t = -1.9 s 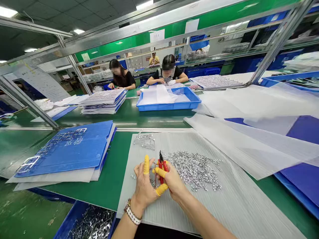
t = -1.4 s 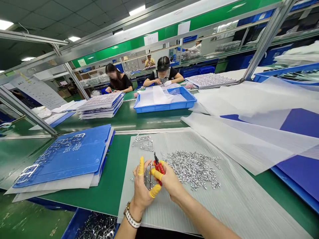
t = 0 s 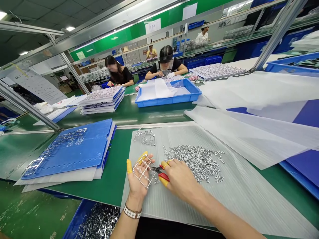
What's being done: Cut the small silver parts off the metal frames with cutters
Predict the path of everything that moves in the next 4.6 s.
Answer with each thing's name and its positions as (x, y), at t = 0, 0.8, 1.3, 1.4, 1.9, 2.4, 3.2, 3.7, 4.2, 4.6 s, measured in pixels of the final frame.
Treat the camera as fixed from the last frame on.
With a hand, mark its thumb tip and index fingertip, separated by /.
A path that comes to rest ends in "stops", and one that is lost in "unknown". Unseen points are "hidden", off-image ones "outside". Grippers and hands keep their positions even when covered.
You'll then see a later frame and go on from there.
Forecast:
red-handled cutters: (160, 173) (158, 173) (156, 178) (155, 177) (154, 178) (164, 158) (149, 197) (155, 172) stops
left hand: (130, 158)/(146, 153) (133, 161)/(148, 155) (127, 158)/(143, 151) (127, 158)/(143, 151) (130, 159)/(144, 152) (155, 179)/(143, 151) (134, 154)/(149, 151) (134, 158)/(151, 154) stops
right hand: (162, 174)/(164, 171) (161, 174)/(164, 172) (157, 179)/(161, 175) (155, 180)/(160, 175) (156, 180)/(158, 176) (156, 162)/(160, 165) (152, 191)/(144, 182) (154, 174)/(155, 168) (154, 175)/(157, 170) (155, 175)/(158, 169)

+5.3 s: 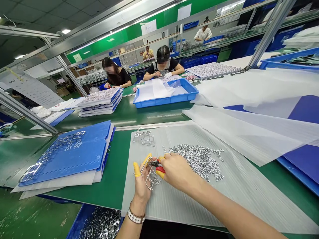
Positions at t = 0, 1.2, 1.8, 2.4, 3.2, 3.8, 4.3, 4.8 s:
red-handled cutters: (158, 167) (159, 171) (156, 178) (155, 179) (166, 167) (157, 164) (170, 164) (173, 164)
silver metal frame: (149, 173) (146, 171) (145, 170) (145, 170) (79, 226) hidden hidden hidden
small silver part: hidden hidden hidden hidden hidden hidden (144, 172) (162, 164)
left hand: (136, 161)/(151, 155) (131, 160)/(147, 154) (129, 159)/(144, 153) (130, 160)/(144, 153) (71, 212)/(84, 195) (66, 225)/(65, 223) (142, 176)/(142, 171) (161, 168)/(163, 167)
right hand: (158, 169)/(162, 165) (159, 174)/(164, 168) (156, 181)/(161, 175) (157, 181)/(160, 177) (170, 169)/(166, 167) (161, 165)/(158, 163) (161, 166)/(163, 161) (163, 165)/(164, 159)

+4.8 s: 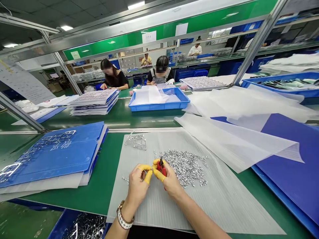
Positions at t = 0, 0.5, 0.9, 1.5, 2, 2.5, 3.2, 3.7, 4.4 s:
red-handled cutters: (162, 168) (168, 167) (165, 168) (165, 169) (164, 170) (166, 170) (173, 170) (162, 172) (149, 181)
silver metal frame: (136, 141) (136, 141) (136, 141) (136, 141) (136, 141) (136, 141) (140, 139) (146, 172) (134, 173)
left hand: (151, 171)/(153, 170) (141, 169)/(143, 171) (143, 174)/(144, 173) (141, 174)/(144, 175) (139, 175)/(142, 177) (139, 169)/(142, 169) (139, 136)/(141, 137) (139, 166)/(141, 164) (125, 160)/(136, 156)
right hand: (153, 169)/(154, 162) (165, 168)/(163, 162) (165, 170)/(162, 164) (165, 172)/(161, 163) (166, 173)/(160, 164) (165, 171)/(161, 163) (168, 169)/(164, 161) (156, 172)/(156, 172) (152, 186)/(149, 182)

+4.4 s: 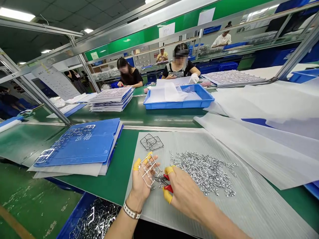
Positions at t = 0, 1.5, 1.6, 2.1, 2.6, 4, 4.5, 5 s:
red-handled cutters: (165, 182) (159, 176) (160, 176) (164, 174) (166, 169) (166, 174) (165, 180) (162, 180)
silver metal frame: (149, 171) (153, 174) (153, 173) (153, 174) (155, 175) (153, 172) stops
left hand: (141, 157)/(152, 154) (146, 161)/(156, 157) (147, 161)/(157, 158) (145, 161)/(157, 158) (147, 160)/(160, 158) (144, 159)/(157, 156) stops
right hand: (169, 187)/(166, 183) (160, 178)/(163, 174) (160, 178)/(163, 174) (164, 176)/(167, 172) (166, 171)/(169, 168) (168, 176)/(171, 173) (167, 180)/(171, 178) (164, 182)/(167, 177)

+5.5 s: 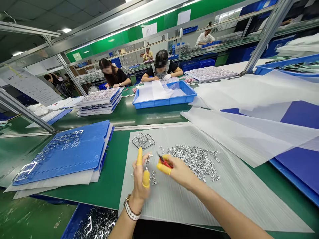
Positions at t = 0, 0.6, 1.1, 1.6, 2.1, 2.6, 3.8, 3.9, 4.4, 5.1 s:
red-handled cutters: (165, 161) (158, 175) (154, 174) (153, 174) (152, 173) (157, 166) (160, 169) (159, 169) (158, 169) (153, 175)
silver metal frame: (147, 166) (147, 163) (143, 169) (145, 171) (146, 171) (147, 172) (145, 170) (144, 169) (147, 169) (145, 167)
left hand: (146, 165)/(142, 151) (134, 158)/(139, 150) (129, 157)/(144, 151) (132, 160)/(147, 153) (134, 160)/(148, 154) (133, 159)/(149, 154) (131, 157)/(147, 153) (130, 156)/(147, 152) (133, 157)/(149, 152) (129, 156)/(145, 149)
right hand: (157, 165)/(161, 168) (157, 170)/(152, 169) (154, 175)/(153, 171) (152, 174)/(154, 169) (153, 174)/(154, 169) (158, 168)/(161, 166) (161, 170)/(165, 168) (161, 170)/(164, 168) (160, 170)/(163, 169) (155, 176)/(158, 172)

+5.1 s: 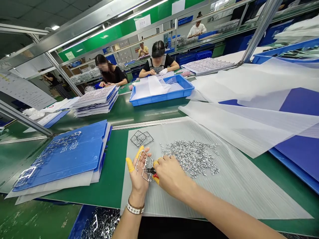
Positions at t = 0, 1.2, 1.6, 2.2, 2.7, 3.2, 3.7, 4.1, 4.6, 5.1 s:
red-handled cutters: (153, 173) (160, 160) (159, 157) (158, 162) (159, 159) (164, 160) (165, 163) (167, 160) stops
small silver part: hidden hidden hidden (155, 170) (150, 163) (155, 162) (157, 163) (158, 164) (158, 164) (163, 159)
left hand: (128, 156)/(144, 147) (69, 221)/(57, 221) (71, 220)/(72, 220) (154, 173)/(157, 170) (150, 163)/(149, 164) (155, 163)/(154, 162) (156, 165)/(156, 163) (158, 166)/(158, 165) (159, 165)/(159, 165) (147, 166)/(147, 163)
right hand: (155, 174)/(158, 169) (162, 161)/(159, 159) (163, 159)/(160, 159) (153, 171)/(152, 161) (151, 164)/(150, 154) (156, 162)/(154, 153) (160, 166)/(156, 155) (158, 160)/(158, 156) (159, 162)/(158, 158) (165, 163)/(162, 159)

